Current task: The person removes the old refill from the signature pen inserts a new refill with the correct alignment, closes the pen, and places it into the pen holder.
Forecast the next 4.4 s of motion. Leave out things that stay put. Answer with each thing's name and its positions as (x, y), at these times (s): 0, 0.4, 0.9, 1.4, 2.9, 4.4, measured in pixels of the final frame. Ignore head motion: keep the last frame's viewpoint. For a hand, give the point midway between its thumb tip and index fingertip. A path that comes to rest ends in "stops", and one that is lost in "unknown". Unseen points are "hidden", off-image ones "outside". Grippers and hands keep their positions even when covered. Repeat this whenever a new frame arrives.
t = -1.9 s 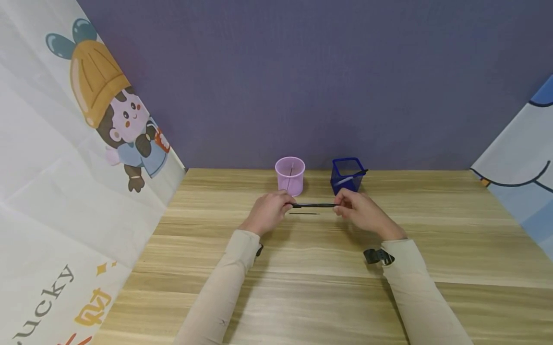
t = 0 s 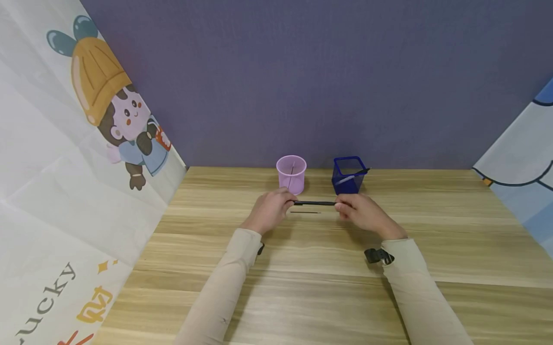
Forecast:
black signature pen: (316, 203) (317, 202) (318, 200) (318, 200) (321, 195) (337, 177)
left hand: (298, 203) (298, 201) (299, 199) (299, 198) (289, 193) (279, 188)
right hand: (340, 209) (341, 208) (343, 207) (344, 206) (349, 204) (363, 193)

